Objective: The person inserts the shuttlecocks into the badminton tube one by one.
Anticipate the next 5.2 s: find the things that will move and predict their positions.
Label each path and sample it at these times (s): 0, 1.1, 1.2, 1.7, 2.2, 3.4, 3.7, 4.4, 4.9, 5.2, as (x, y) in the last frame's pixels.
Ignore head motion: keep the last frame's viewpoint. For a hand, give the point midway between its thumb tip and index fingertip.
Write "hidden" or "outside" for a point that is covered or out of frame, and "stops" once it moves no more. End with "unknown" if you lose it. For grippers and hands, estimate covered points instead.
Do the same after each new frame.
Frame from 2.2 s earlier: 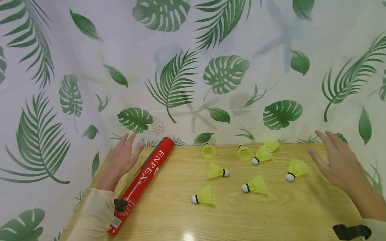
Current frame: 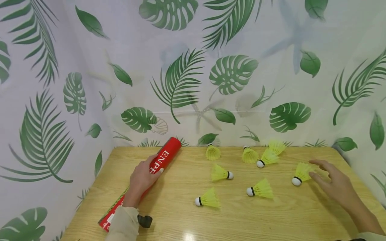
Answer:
red badminton tube: (151, 171) (163, 148) (164, 148) (164, 145) (171, 148) (174, 155) (175, 155) (178, 158) (180, 159) (182, 159)
yellow shuttlecock: (302, 173) (302, 176) (302, 177) (304, 172) (301, 163) (288, 140) (280, 137) (267, 129) (256, 132) (249, 134)
left hand: (168, 159) (174, 141) (175, 141) (175, 139) (180, 144) (186, 150) (186, 150) (190, 153) (193, 154) (194, 155)
right hand: (306, 162) (306, 168) (307, 169) (309, 164) (310, 159) (302, 142) (296, 139) (281, 135) (271, 139) (264, 141)

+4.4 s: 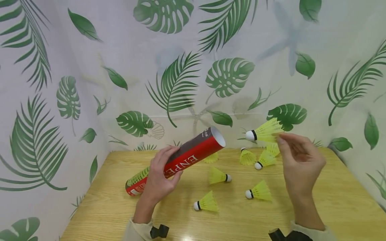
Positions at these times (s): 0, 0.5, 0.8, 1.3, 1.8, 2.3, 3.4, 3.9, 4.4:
yellow shuttlecock: (265, 132) (254, 135) (247, 138) (238, 141) (231, 142) (228, 142) (226, 142) hidden hidden
left hand: (188, 157) (190, 158) stops
right hand: (279, 137) (269, 141) (262, 143) (253, 146) (244, 149) (237, 151) (235, 154) (246, 150) (258, 161)

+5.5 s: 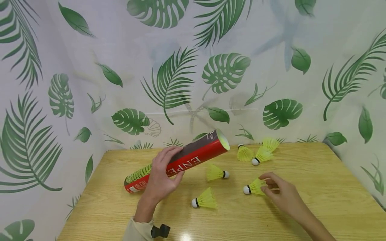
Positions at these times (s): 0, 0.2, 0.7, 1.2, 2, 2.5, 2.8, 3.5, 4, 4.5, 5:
yellow shuttlecock: (255, 187) (255, 188) (255, 183) (258, 158) (252, 136) (241, 135) (235, 137) (227, 136) (224, 131) (224, 136) (222, 136)
right hand: (260, 178) (260, 179) (262, 175) (268, 157) (261, 140) (251, 139) (244, 141) (234, 144) (230, 146) (230, 148) (233, 146)

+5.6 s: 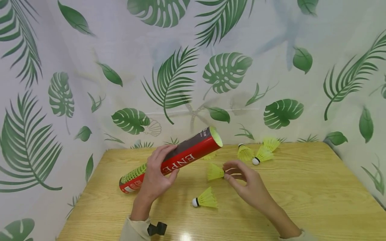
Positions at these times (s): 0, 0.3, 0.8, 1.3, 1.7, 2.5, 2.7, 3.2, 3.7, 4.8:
yellow shuttlecock: (205, 199) (205, 199) (205, 199) (206, 200) (212, 194) (232, 165) (241, 155) (245, 139) (233, 135) (222, 137)
right hand: (228, 167) (221, 179) (213, 191) (214, 193) (221, 186) (243, 161) (251, 153) (256, 140) (244, 136) (233, 140)

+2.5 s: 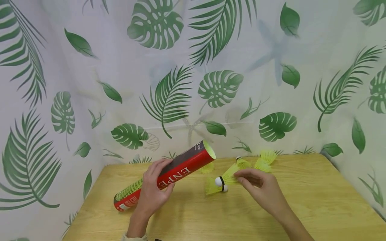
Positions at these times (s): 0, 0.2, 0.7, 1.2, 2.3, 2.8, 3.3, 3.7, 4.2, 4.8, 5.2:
red badminton tube: (166, 176) (166, 176) (167, 176) (168, 176) (168, 176) (169, 176) (170, 175) (171, 176) (168, 177) (154, 178) (146, 178)
yellow shuttlecock: (228, 177) (236, 166) (239, 150) (228, 147) (218, 149) (215, 149) (216, 149) (216, 149) (212, 150) hidden hidden
left hand: (181, 167) (181, 167) (183, 167) (183, 168) (184, 168) (185, 169) (188, 169) (188, 169) (184, 170) (170, 170) (163, 168)
right hand: (239, 172) (247, 164) (251, 151) (239, 147) (229, 152) (225, 153) (223, 156) (223, 157) (224, 155) (225, 164) (218, 178)

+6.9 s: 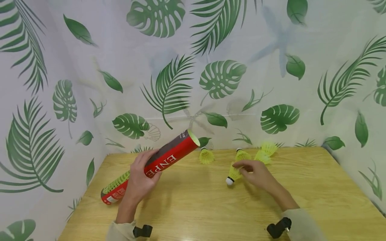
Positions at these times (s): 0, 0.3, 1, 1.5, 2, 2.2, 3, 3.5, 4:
red badminton tube: (153, 166) (156, 165) (166, 162) (171, 162) (174, 163) stops
yellow shuttlecock: (235, 174) (236, 171) (242, 154) (244, 146) (245, 137) (241, 137) (225, 135) (220, 137) (218, 138)
left hand: (169, 157) (172, 156) (180, 155) (186, 156) (188, 158) stops
right hand: (239, 164) (241, 162) (253, 150) (256, 144) (259, 137) (256, 136) (236, 137) (230, 140) (227, 144)

